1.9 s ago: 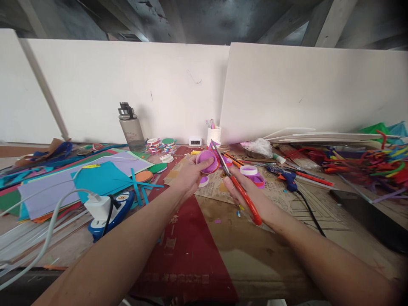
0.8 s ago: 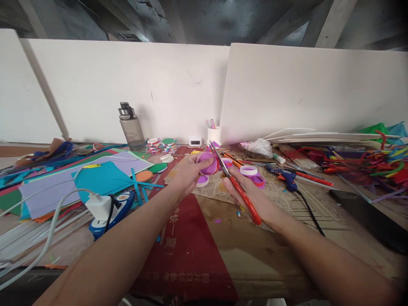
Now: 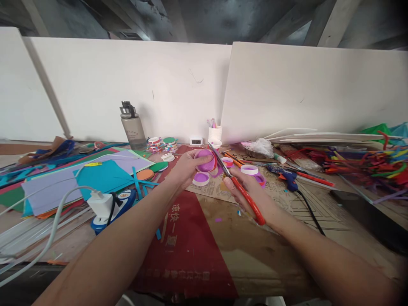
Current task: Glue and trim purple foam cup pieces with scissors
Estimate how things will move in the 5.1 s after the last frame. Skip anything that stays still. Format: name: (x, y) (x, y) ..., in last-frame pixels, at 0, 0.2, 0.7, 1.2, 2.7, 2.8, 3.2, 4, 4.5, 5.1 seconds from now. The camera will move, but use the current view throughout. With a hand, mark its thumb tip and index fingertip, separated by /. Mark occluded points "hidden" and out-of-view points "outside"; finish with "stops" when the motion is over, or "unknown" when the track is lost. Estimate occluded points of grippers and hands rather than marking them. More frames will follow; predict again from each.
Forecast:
red cup piece with purple foam: (205, 160) (204, 160) (207, 160) (204, 160) (195, 164) (194, 165) (194, 166) (198, 159) (203, 173) (202, 178)
purple foam offcut ring: hidden (215, 184) (215, 184) (215, 184) (215, 184) (215, 184) (215, 184) (203, 268) hidden hidden
left hand: (216, 157)/(213, 156) (213, 154)/(210, 153) (212, 155)/(207, 155) (210, 153)/(205, 154) (200, 162)/(196, 158) (197, 164)/(194, 158) (196, 165)/(194, 160) (199, 154)/(197, 157) (202, 169)/(203, 163) (204, 164)/(204, 160)
right hand: (220, 182)/(228, 187) (222, 179)/(229, 183) (222, 178)/(228, 184) (221, 179)/(224, 180) (238, 184)/(241, 180) (239, 185)/(242, 181) (241, 194)/(242, 185) (225, 270)/(222, 279) (244, 163)/(240, 166) (251, 169)/(246, 171)

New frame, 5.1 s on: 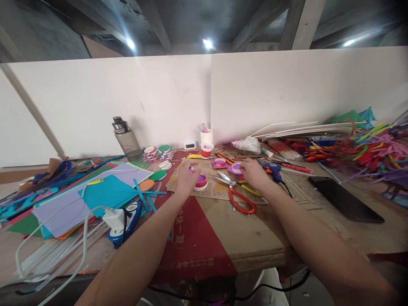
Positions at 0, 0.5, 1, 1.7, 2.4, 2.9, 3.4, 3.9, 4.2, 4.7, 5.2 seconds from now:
red and yellow handled scissors: (235, 188) (235, 188) (233, 188) (239, 184) (239, 184) (234, 189) (233, 191) (233, 171) (225, 179) (228, 182) (226, 184)
white cup rim with purple foam: (237, 168) (213, 164) (195, 161) (207, 170) (168, 158) (173, 156) (180, 158) (203, 167) (199, 163) stops
left hand: (200, 169)/(199, 166) (216, 167)/(215, 167) (197, 161)/(190, 164) (210, 164)/(206, 160) (169, 153)/(166, 153) (174, 152)/(169, 153) (181, 154)/(177, 154) (205, 162)/(199, 161) (201, 160)/(194, 156) (204, 161)/(200, 157) (204, 161)/(200, 157)
right hand: (242, 167)/(238, 169) (219, 180)/(213, 177) (230, 193)/(232, 187) (209, 201)/(210, 200) (239, 241)/(216, 223) (237, 198)/(234, 187) (237, 199)/(230, 186) (229, 178)/(225, 168) (221, 189)/(216, 178) (215, 182)/(216, 179) (214, 184)/(222, 186)

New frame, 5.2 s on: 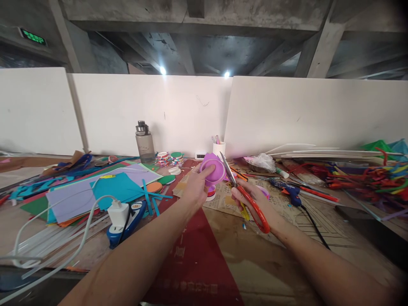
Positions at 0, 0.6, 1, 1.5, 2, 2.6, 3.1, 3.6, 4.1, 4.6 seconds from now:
right hand: (227, 191)/(234, 197) (228, 191)/(225, 189) (227, 193)/(232, 197) (227, 192)/(234, 197) (227, 192)/(233, 197) (226, 194)/(231, 196) (225, 194)/(237, 200) (228, 196)/(235, 198) stops

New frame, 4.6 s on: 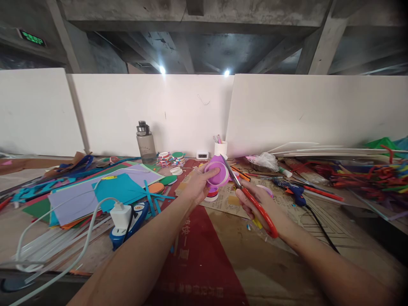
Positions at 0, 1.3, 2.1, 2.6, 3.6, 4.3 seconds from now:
right hand: (231, 195)/(236, 198) (231, 191)/(236, 194) (230, 191)/(230, 190) (231, 189)/(229, 184) (231, 192)/(231, 190) (230, 193)/(233, 195)

